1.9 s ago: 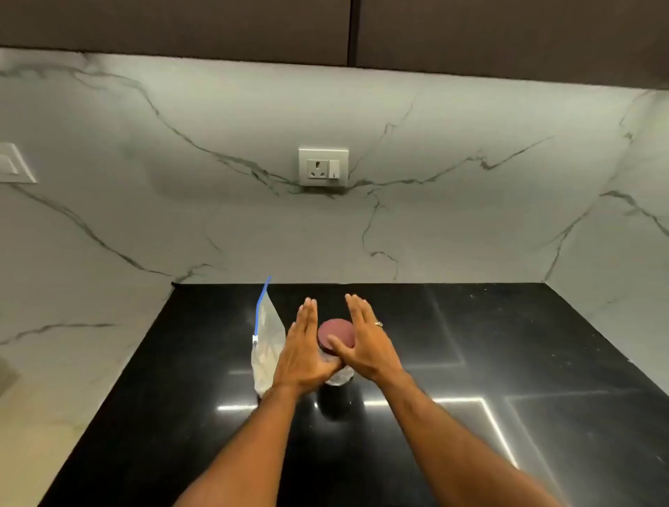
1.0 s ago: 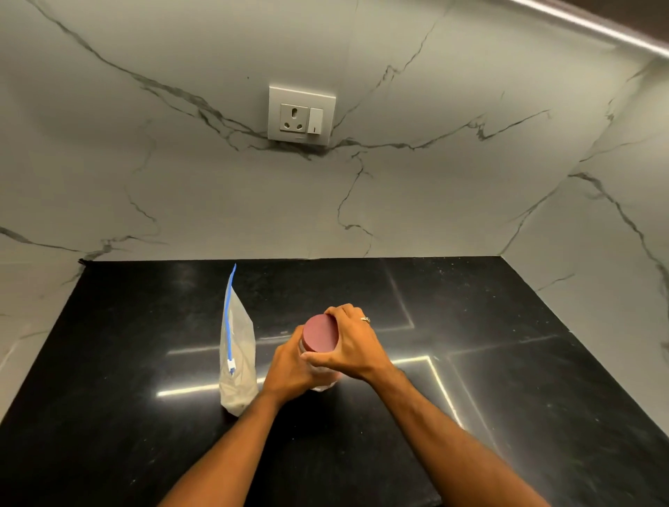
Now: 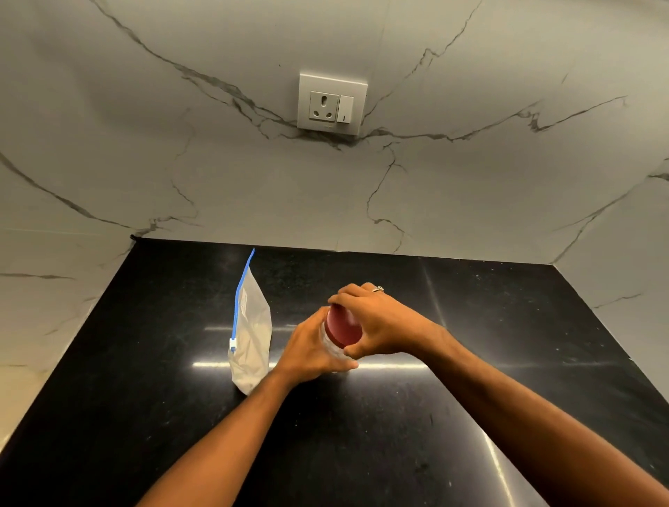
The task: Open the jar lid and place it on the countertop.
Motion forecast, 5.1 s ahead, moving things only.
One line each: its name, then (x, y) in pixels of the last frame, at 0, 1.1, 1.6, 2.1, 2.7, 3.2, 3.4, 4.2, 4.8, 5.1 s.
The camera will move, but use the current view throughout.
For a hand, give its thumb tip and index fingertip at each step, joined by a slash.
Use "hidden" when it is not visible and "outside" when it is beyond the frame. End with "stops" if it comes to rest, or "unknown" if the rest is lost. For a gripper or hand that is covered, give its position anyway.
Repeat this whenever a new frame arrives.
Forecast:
red round jar lid: (346, 325) (351, 319) (349, 311) (351, 314) (350, 320) (351, 312) (351, 306) (359, 300) (374, 334) (368, 350)
left hand: (361, 362)/(342, 309) (364, 356)/(347, 305) (365, 350)/(346, 299) (363, 354)/(347, 302) (360, 354)/(342, 303) (365, 349)/(349, 297) (365, 350)/(349, 299) (368, 355)/(351, 304) (351, 363)/(323, 312) (351, 369)/(325, 318)
right hand: (340, 352)/(328, 298) (345, 347)/(337, 292) (337, 333)/(350, 284) (345, 343)/(337, 289) (354, 355)/(324, 293) (345, 344)/(328, 279) (337, 333)/(347, 281) (353, 327)/(341, 272) (361, 348)/(382, 337) (356, 370)/(373, 370)

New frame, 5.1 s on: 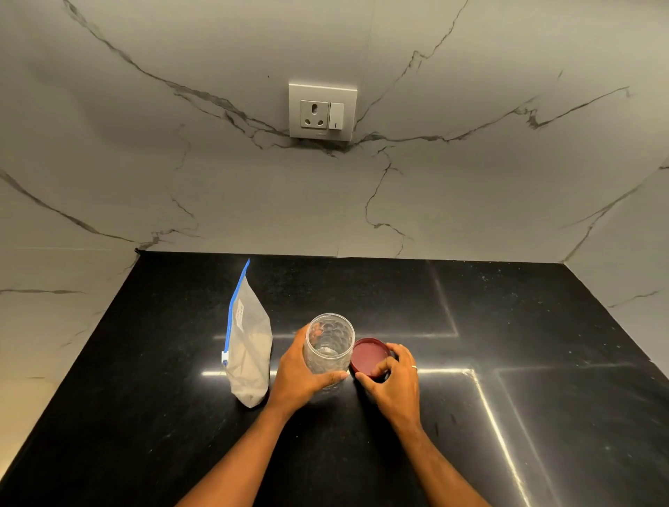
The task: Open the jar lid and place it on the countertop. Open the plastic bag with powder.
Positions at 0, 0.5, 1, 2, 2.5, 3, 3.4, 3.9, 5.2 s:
clear plastic bag with blue zipper: (248, 341) (248, 341) (248, 341) (240, 352) (230, 354) (229, 350) (219, 344) (207, 326) (294, 268)
left hand: (351, 378)/(323, 327) (351, 381)/(304, 313) (326, 292)/(294, 243) (231, 344)/(217, 333) (204, 330)/(202, 321) (184, 329)/(184, 320) (185, 304)/(188, 294) (185, 267)/(186, 263) (253, 190)/(259, 175)
right hand: (357, 378)/(374, 378) (357, 376)/(375, 370) (335, 281)/(343, 263) (226, 336)/(212, 317) (213, 326)/(212, 318) (178, 328)/(174, 311) (184, 295)/(184, 285) (189, 265)/(197, 259) (314, 194)/(316, 194)

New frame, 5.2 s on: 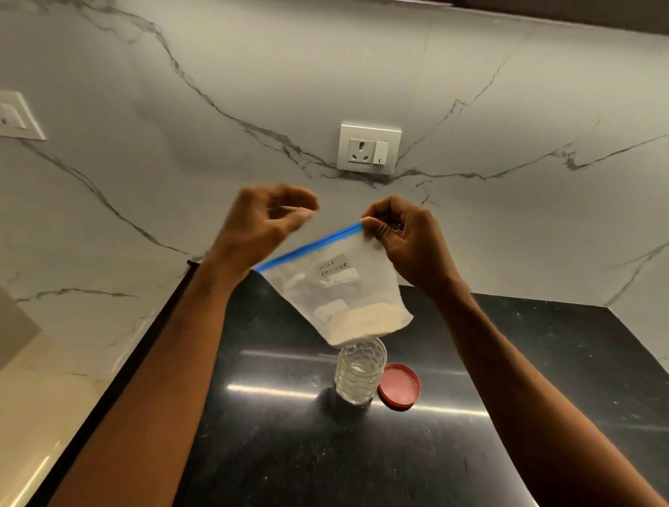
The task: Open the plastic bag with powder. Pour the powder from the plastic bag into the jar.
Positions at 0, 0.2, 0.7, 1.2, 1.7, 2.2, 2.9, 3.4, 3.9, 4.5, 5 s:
clear plastic bag with blue zipper: (340, 284) (358, 283) (402, 245) (440, 247) (456, 272) (450, 307) (425, 302) (411, 302) stops
left hand: (311, 213)/(317, 201) (379, 233)/(378, 226) (447, 178)/(443, 175) (469, 176)/(463, 178) (417, 215)/(421, 215) (388, 264)/(391, 261) (354, 278)/(358, 275) (342, 286)/(347, 283) (338, 287)/(343, 282) stops
right hand: (363, 220)/(365, 220) (376, 222)/(380, 218) (477, 286)/(458, 267) (456, 300)/(446, 282) (515, 291)/(505, 274) (515, 303)/(501, 292) (483, 295)/(476, 287) (466, 291)/(458, 291) (466, 293)/(458, 294) (473, 291)/(463, 288) (470, 285)/(461, 287)

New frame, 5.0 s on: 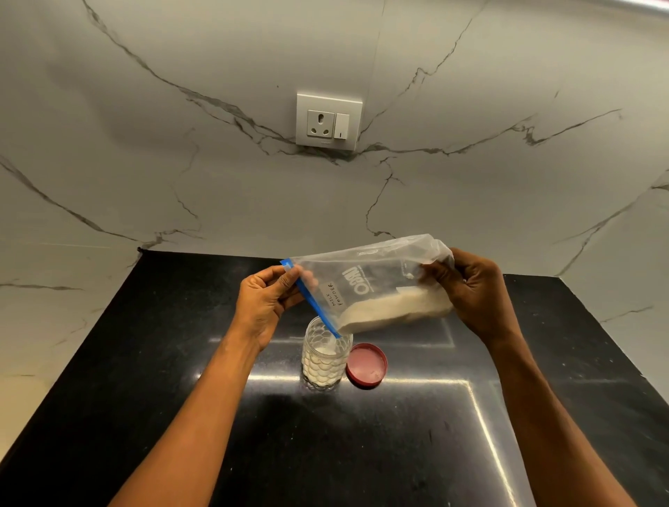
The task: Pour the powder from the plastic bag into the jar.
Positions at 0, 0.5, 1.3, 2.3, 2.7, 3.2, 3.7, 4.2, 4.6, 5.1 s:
clear plastic bag with blue zipper: (371, 283) (368, 284) (367, 282) (364, 279) (360, 274) stops
left hand: (294, 273)/(300, 268) (293, 273)/(299, 265) (292, 276)/(297, 269) (284, 279)/(291, 272) stops
right hand: (431, 265)/(423, 267) (432, 252)/(425, 259) (432, 292)/(423, 273) (434, 267)/(426, 267) (431, 261)/(424, 262) (434, 260)/(426, 262) (435, 265)/(429, 264) (433, 260)/(427, 261) stops

